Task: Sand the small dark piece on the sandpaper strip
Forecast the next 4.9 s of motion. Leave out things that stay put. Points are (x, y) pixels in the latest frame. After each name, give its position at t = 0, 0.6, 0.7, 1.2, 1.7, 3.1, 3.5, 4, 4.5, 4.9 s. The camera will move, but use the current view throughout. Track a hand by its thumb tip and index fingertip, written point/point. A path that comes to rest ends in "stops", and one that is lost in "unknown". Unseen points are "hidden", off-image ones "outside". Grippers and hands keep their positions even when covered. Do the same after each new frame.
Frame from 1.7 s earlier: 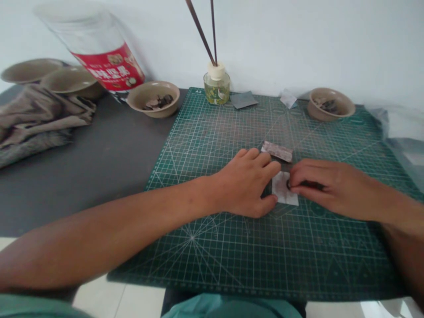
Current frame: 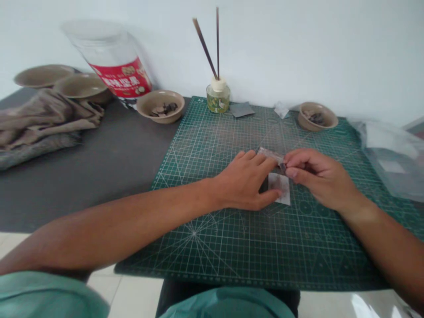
small dark round piece: (283, 167) (282, 171) (282, 172) (284, 180) (290, 182) (291, 183) (287, 181) (291, 183) (295, 187) (290, 192)
left hand: (280, 193)/(274, 172) (287, 180)/(279, 165) (285, 180)/(282, 165) (295, 195)/(291, 176) (293, 191)/(295, 184) (291, 193)/(285, 178) (290, 188)/(279, 182) (289, 190)/(287, 178) (292, 198)/(296, 177) (298, 211)/(296, 185)
right hand: (283, 174)/(284, 175) (287, 172)/(282, 173) (289, 173)/(280, 172) (293, 183)/(290, 179) (295, 184)/(288, 180) (293, 197)/(287, 183) (282, 185)/(281, 184) (292, 188)/(286, 182) (306, 185)/(283, 188) (299, 191)/(279, 195)

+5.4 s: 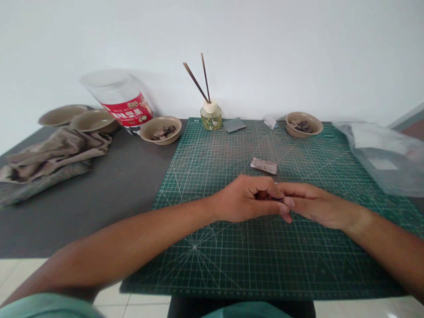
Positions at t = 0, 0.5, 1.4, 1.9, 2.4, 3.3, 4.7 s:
small dark round piece: (281, 200) (282, 198) (284, 191) (279, 190) (276, 192) (273, 194) (269, 186)
left hand: (290, 214)/(282, 210) (283, 195)/(284, 196) (288, 204)/(285, 184) (287, 202)/(283, 188) (290, 204)/(274, 202) (267, 204)/(264, 191) (268, 198)/(263, 180)
right hand: (285, 203)/(275, 211) (288, 196)/(275, 202) (290, 189)/(272, 190) (280, 190)/(271, 197) (276, 196)/(271, 203) (279, 201)/(273, 202) (272, 192)/(267, 195)

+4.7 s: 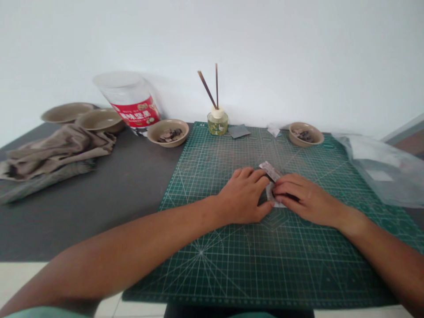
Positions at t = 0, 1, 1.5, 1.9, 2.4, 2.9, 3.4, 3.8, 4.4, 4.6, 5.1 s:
small dark round piece: (274, 193) (276, 197) (276, 197) (273, 198) (272, 198) (271, 195) (270, 191) (271, 191) (278, 201) (270, 192) (275, 192)
right hand: (277, 198)/(272, 201) (282, 191)/(271, 186) (284, 184)/(276, 178) (278, 204)/(271, 202) (274, 200)/(272, 203) (276, 200)/(270, 204) (277, 198)/(273, 203) (277, 198)/(275, 203) (279, 204)/(281, 210) (277, 199)/(275, 204) (278, 200)/(278, 206)

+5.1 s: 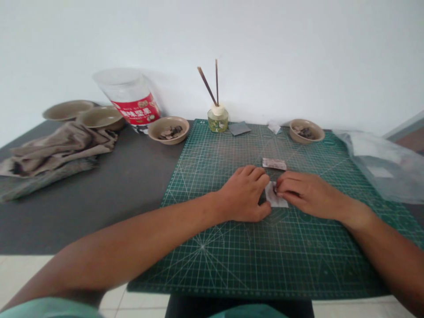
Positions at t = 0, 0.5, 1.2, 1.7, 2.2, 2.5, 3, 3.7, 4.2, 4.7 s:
small dark round piece: (276, 189) (275, 198) (278, 190) (276, 192) (272, 197) (278, 200) (272, 196) (280, 193) (277, 202) (272, 195)

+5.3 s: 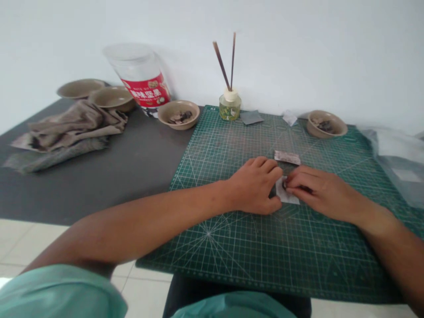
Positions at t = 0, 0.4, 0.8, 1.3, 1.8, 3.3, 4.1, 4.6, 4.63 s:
small dark round piece: (285, 184) (288, 187) (289, 191) (283, 190) (283, 175) (287, 200) (286, 195) (287, 179) (288, 178)
right hand: (289, 193)/(288, 198) (293, 192)/(290, 199) (292, 195)/(290, 202) (289, 193)/(287, 198) (291, 184)/(290, 189) (291, 201)/(290, 205) (291, 196)/(288, 201) (291, 188)/(290, 192) (292, 187)/(290, 192)

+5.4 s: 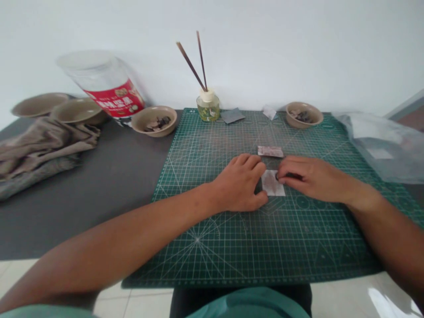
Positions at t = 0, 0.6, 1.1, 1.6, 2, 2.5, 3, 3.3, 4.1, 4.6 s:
small dark round piece: (278, 177) (269, 178) (275, 172) (275, 187) (275, 189) (269, 181) (270, 173) (271, 177) (272, 171) (278, 183)

